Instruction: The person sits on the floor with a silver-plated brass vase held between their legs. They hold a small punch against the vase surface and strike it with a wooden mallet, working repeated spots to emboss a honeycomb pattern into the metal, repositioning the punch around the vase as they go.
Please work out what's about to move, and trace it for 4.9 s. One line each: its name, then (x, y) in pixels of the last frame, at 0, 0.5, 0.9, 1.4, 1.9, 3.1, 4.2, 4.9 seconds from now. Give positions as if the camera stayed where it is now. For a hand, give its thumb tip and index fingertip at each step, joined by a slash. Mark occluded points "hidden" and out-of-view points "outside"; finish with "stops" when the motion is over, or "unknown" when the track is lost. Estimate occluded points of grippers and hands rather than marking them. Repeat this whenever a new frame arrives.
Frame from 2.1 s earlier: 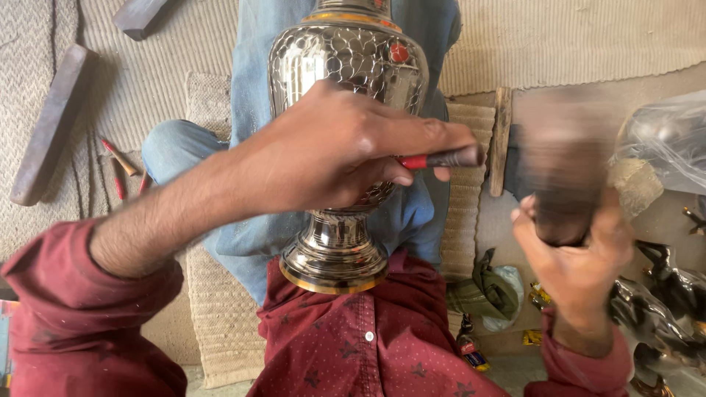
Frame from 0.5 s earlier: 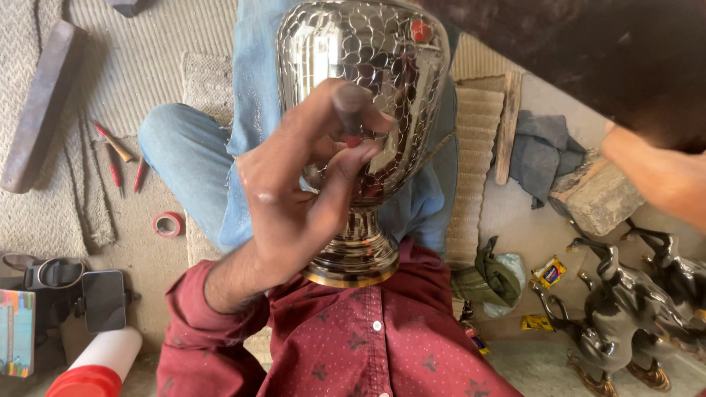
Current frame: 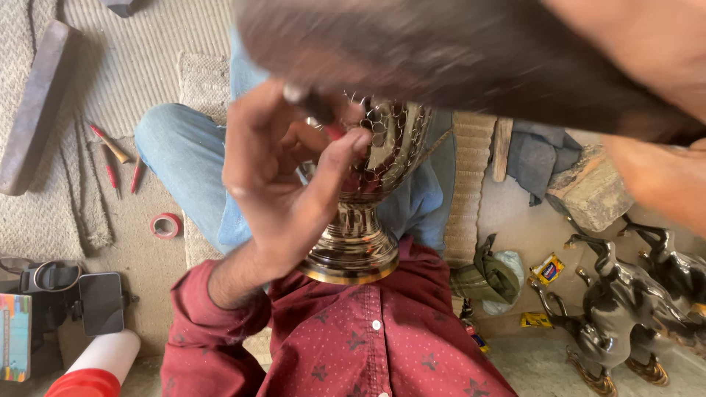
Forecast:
dark wooden mallet: (474, 64) (627, 103) (546, 149) (633, 162) (646, 79) (583, 50) (668, 141) (600, 216)
metal punch with red tape: (318, 112) (431, 123) (456, 158) (462, 177) (375, 121) (384, 112) (451, 152) (462, 193)
left hand: (362, 139)/(319, 93) (411, 151)/(442, 91) (417, 173)/(499, 135) (426, 179)/(504, 159) (370, 139)/(382, 95) (378, 135)/(369, 85) (415, 167)/(455, 121) (418, 192)/(501, 183)
right hand: (598, 121)/(614, 91) (610, 167)/(638, 144) (536, 194)/(646, 155) (555, 182)/(620, 156) (615, 139)/(642, 103) (640, 145)/(659, 133) (592, 188)/(612, 190) (528, 207)/(586, 198)

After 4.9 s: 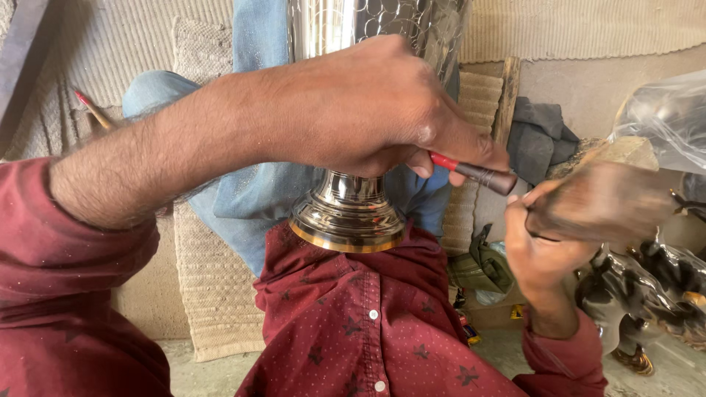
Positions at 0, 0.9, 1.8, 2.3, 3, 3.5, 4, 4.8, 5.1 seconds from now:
dark wooden mallet: (598, 205) (615, 124) (449, 86) (508, 77) (659, 177) (558, 228) (569, 264) (529, 139) (478, 121)
metal punch with red tape: (469, 171) (449, 129) (389, 119) (360, 114) (469, 147) (469, 192) (456, 207) hidden hidden
left hand: (423, 169)/(510, 161) (407, 145)/(455, 101) (341, 149)/(330, 138) (367, 131)/(336, 93) (424, 147)/(499, 122) (431, 189)/(503, 200) (432, 202)/(449, 211) (385, 151)/(429, 118) (349, 140)/(365, 122)
right hand: (526, 196)/(585, 186) (594, 159)/(631, 147) (610, 129)/(544, 48) (619, 149)/(664, 68) (564, 175)/(647, 152) (520, 189)/(543, 190) (522, 189)/(544, 203) (594, 176)/(670, 122) (600, 154)/(607, 79)

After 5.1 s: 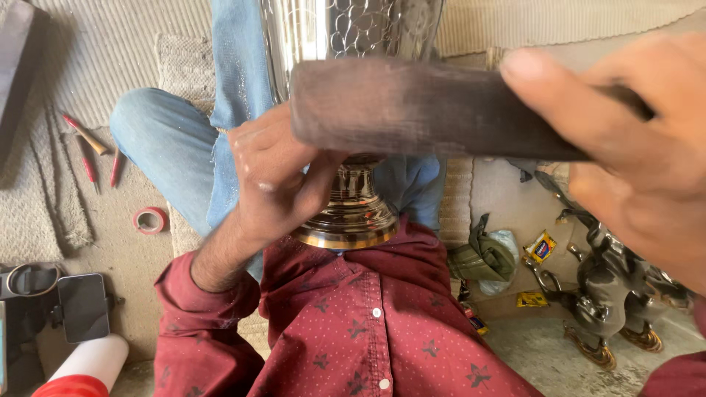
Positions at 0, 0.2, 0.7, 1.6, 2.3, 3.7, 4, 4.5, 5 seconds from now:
dark wooden mallet: (463, 110) (411, 126) (407, 138) (457, 68) (463, 89) (482, 179) (536, 138) (644, 59) (513, 49)
metal punch with red tape: hidden hidden hidden (314, 108) (342, 124) (427, 177) (397, 84) (397, 100) (362, 102)
left hand: (337, 140)/(351, 120) (314, 154)/(312, 147) (308, 153)/(278, 141) (338, 131)/(291, 93) (347, 127)/(340, 112) (405, 170)/(473, 172) (392, 120)/(417, 74) (377, 115)/(399, 73) (358, 116)/(355, 87)
right hand: (585, 133)/(583, 57) (599, 129)/(535, 62) (542, 145)/(447, 76) (549, 138)/(592, 33) (560, 130)/(550, 53) (478, 182)/(523, 176) (506, 164)/(572, 150) (571, 133)/(647, 59) (596, 124)/(575, 78)

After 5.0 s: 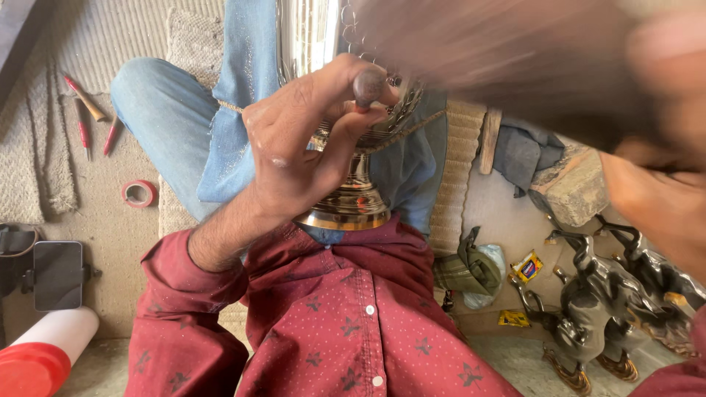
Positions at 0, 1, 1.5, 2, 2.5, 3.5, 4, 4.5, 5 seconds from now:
dark wooden mallet: (518, 61) (510, 105) (545, 85) (615, 91) (643, 150) (492, 108) (579, 104) (362, 181) (361, 159)
metal punch with red tape: (366, 93) (387, 113) (395, 99) (404, 116) (441, 141) (374, 108) (343, 112) (279, 121) hidden
left hand: (361, 107)/(361, 74) (384, 123)/(412, 82) (380, 120)/(397, 80) (385, 128)/(407, 88) (375, 139)/(445, 111) (364, 113)/(376, 76) (334, 127)/(346, 107) (269, 160)/(249, 115) (253, 163)/(255, 117)
right hand: (592, 143)/(575, 94) (600, 171)/(608, 114) (584, 160)/(605, 109) (599, 170)/(612, 105) (573, 167)/(618, 143) (523, 160)/(580, 126) (526, 153)/(546, 103) (507, 184)/(440, 145) (493, 167)/(440, 132)

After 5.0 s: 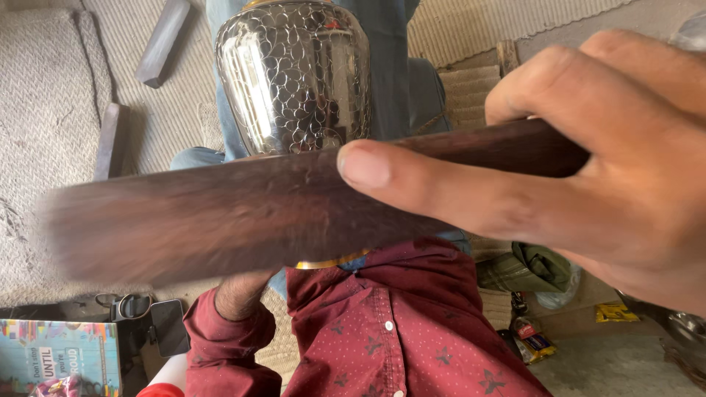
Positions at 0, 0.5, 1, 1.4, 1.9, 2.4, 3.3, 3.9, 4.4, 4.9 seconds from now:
dark wooden mallet: (314, 206) (355, 189) (438, 161) (461, 187) (443, 165) (384, 193) (359, 201) (448, 160) (549, 191) (447, 215)
metal punch with red tape: hidden hidden hidden (396, 185) (290, 153) hidden hidden (359, 173) (401, 190) (400, 203)
left hand: (279, 211)/(274, 171) (304, 196)/(289, 177) (342, 169)/(346, 162) (341, 184)/(410, 164) (316, 162)/(294, 140) (291, 191)/(268, 166) (278, 209)/(277, 170) (346, 172)/(360, 152) (337, 201)/(412, 173) (374, 194)/(419, 191)
right hand: (462, 174)/(366, 169) (516, 162)/(415, 148) (506, 175)/(498, 145) (472, 194)/(497, 190) (485, 185)/(503, 167) (499, 181)/(416, 177) (497, 168)/(405, 152) (498, 183)/(510, 145) (451, 212)/(506, 192) (430, 224)/(472, 206)

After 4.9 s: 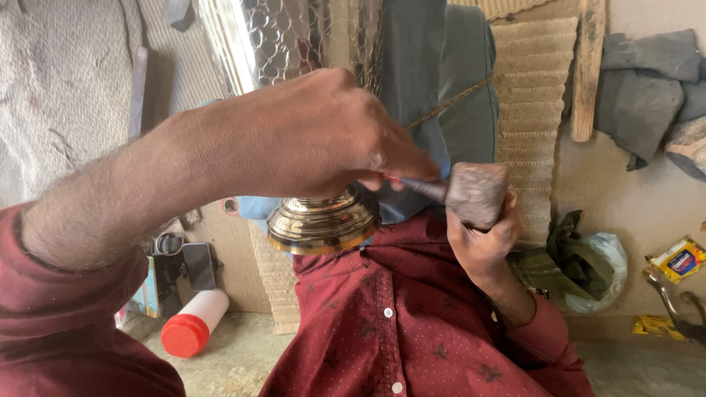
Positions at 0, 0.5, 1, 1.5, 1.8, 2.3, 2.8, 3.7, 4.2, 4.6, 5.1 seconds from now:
dark wooden mallet: (478, 196) (572, 248) (468, 197) (556, 141) (628, 182) (552, 159) (566, 210) (578, 168) (534, 130) (679, 95) (532, 87)
metal punch with red tape: (416, 184) (413, 189) (404, 179) (397, 106) (400, 116) (430, 152) (426, 177) (437, 145) (390, 78) (356, 114) (374, 70)
left hand: (388, 171)/(439, 173) (380, 187)/(443, 185) (388, 179)/(438, 170) (385, 132)/(414, 72) (384, 133)/(409, 89) (403, 145)/(464, 137) (396, 180)/(460, 168) (402, 143)/(471, 127) (378, 111)/(408, 59) (363, 123)/(345, 82) (373, 104)/(377, 47)
right hand: (458, 202)/(508, 191) (466, 196)/(504, 197) (467, 192)/(498, 187) (464, 182)/(519, 163) (501, 187)/(592, 175) (471, 195)/(530, 175) (462, 195)/(512, 187) (478, 195)/(548, 173) (491, 178)/(558, 131) (568, 156)/(651, 97) (557, 156)/(602, 94)

